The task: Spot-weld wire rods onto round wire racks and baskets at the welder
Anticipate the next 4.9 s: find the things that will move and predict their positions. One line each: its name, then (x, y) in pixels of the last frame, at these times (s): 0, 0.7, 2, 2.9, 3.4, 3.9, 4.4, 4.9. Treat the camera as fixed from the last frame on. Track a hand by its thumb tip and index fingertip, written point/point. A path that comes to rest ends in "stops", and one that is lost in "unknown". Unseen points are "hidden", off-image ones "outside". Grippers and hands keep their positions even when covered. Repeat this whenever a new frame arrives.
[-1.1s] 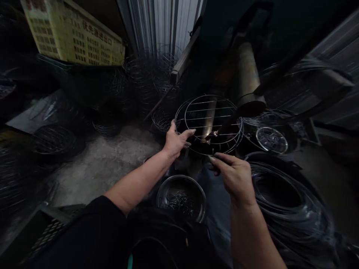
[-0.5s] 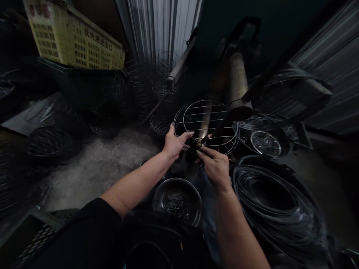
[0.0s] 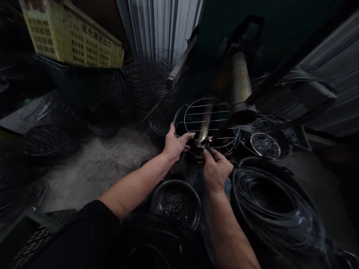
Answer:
round wire rack: (206, 127) (210, 127) (206, 131) (198, 131) (194, 132) stops
left hand: (194, 132)/(172, 123) (196, 130)/(176, 121) (183, 124)/(181, 120) (172, 134)/(174, 131) (173, 142)/(174, 137) (172, 144)/(173, 139) (172, 143)/(171, 139) (171, 144)/(170, 140)
right hand: (205, 149)/(204, 149) (207, 150)/(209, 151) (199, 178)/(202, 176) (169, 212)/(167, 211) (179, 208)/(181, 200) (188, 211)/(187, 205) (214, 198)/(213, 197) (204, 147)/(202, 145)

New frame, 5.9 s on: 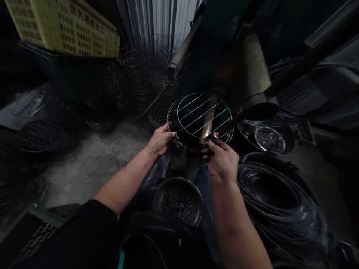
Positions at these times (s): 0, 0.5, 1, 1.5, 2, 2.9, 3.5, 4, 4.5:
round wire rack: (201, 122) (200, 124) (204, 122) (203, 123) (203, 128) (195, 131) (191, 133) (196, 130) (204, 128)
left hand: (178, 135)/(177, 128) (177, 136)/(176, 129) (179, 135)/(179, 127) (179, 136)/(177, 130) (178, 134)/(177, 131) (169, 113)/(168, 120) (173, 126)/(166, 128) (176, 125)/(167, 124) (184, 121)/(173, 116)
right hand: (208, 141)/(210, 142) (210, 146)/(212, 145) (213, 145)/(215, 145) (216, 142)/(217, 141) unknown

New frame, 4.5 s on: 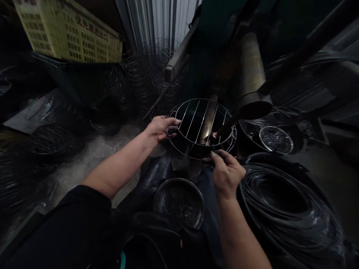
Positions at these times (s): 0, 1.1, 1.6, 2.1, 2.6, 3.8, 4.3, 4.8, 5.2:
left hand: (182, 121)/(173, 116) (183, 118)/(177, 117) (180, 124)/(172, 123) (180, 130)/(172, 129) (180, 131)/(170, 131) (182, 133)/(172, 131) (182, 133)/(172, 131) (181, 131)/(173, 131) (182, 130)/(172, 128)
right hand: (212, 151)/(213, 151) (218, 152)/(215, 151) (178, 205)/(174, 206) (183, 201)/(177, 197) (176, 202)/(172, 200) (234, 209)/(242, 208) (232, 213)/(239, 210) (228, 192)/(231, 193) (212, 151)/(211, 150)

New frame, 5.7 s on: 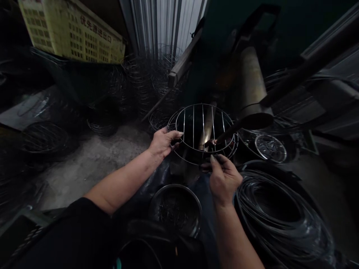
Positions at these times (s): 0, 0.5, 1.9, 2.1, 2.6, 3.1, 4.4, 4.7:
left hand: (184, 133)/(174, 132) (186, 129)/(178, 127) (184, 127)/(175, 128) (182, 135)/(173, 134) (191, 133)/(179, 133) (195, 129)/(183, 131) (189, 125)/(182, 130) (187, 118)/(177, 120)
right hand: (211, 155)/(213, 156) (214, 155)/(217, 155) (198, 151)/(196, 149) (201, 153)/(198, 152) (209, 153)/(208, 152) (213, 149)/(210, 147) (204, 171)/(203, 165) (175, 217)/(170, 217)

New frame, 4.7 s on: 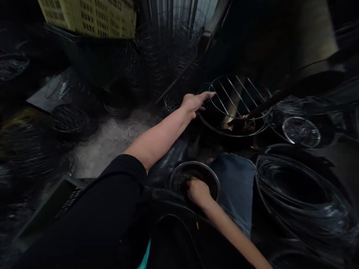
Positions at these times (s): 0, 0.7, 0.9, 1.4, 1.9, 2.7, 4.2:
round wire rack: (236, 105) (222, 107) (223, 104) (227, 109) (232, 107) (237, 102) (224, 106)
left hand: (212, 91)/(200, 94) (207, 105)/(196, 107) (207, 105)/(195, 107) (210, 111)/(197, 111) (212, 110)/(197, 110) (216, 105)/(201, 105) (213, 111)/(199, 111)
right hand: (192, 189)/(187, 189) (211, 190)/(204, 188) (240, 196)/(237, 198) (248, 188)/(239, 183) (246, 141)/(240, 137) (241, 129)/(240, 130) (240, 129)/(242, 129)

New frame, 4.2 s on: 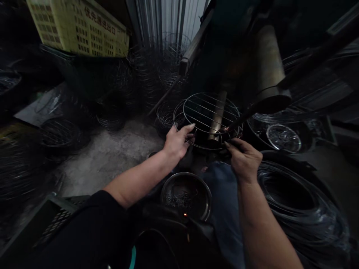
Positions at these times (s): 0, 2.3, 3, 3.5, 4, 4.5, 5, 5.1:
round wire rack: (208, 120) (203, 127) (211, 118) (211, 119) (212, 117) (213, 119) (214, 122) (217, 120)
left hand: (198, 126)/(186, 125) (197, 133)/(205, 127) (206, 131)/(214, 124) (205, 130)/(214, 123) (206, 126)/(214, 119) stops
right hand: (225, 141)/(228, 141) (212, 187)/(209, 183) (225, 143)/(223, 140) unknown

